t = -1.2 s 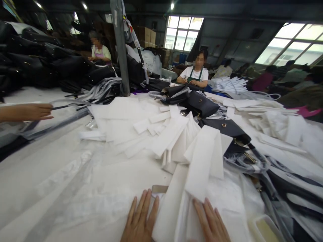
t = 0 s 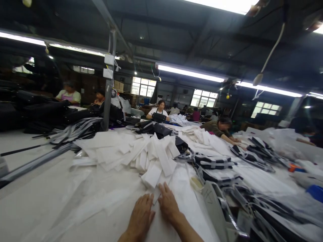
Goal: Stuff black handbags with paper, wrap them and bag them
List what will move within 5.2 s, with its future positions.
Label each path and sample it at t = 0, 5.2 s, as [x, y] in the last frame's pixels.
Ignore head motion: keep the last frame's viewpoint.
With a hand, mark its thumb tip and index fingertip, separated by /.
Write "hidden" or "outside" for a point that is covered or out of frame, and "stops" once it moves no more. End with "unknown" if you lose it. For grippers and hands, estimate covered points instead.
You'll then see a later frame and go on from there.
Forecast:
left hand: [147, 213]/[153, 197] [103, 208]/[107, 193]

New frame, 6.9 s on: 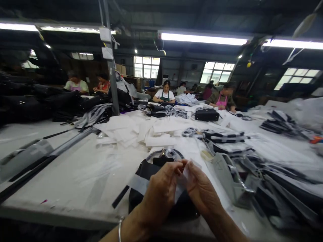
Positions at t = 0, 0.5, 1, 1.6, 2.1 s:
black handbag with gold clasp: [156, 188] [156, 188] [167, 184] [160, 183] [158, 186]
clear plastic sleeve: [164, 186] [209, 175] [207, 175] hidden hidden
left hand: [175, 176]/[184, 169] [198, 220]/[204, 209] [159, 220]/[165, 177] [146, 204]/[156, 180] [142, 201]/[153, 188]
right hand: [191, 162]/[183, 162] [198, 145]/[198, 149] [191, 147]/[191, 138] [174, 211]/[162, 180] [173, 199]/[160, 190]

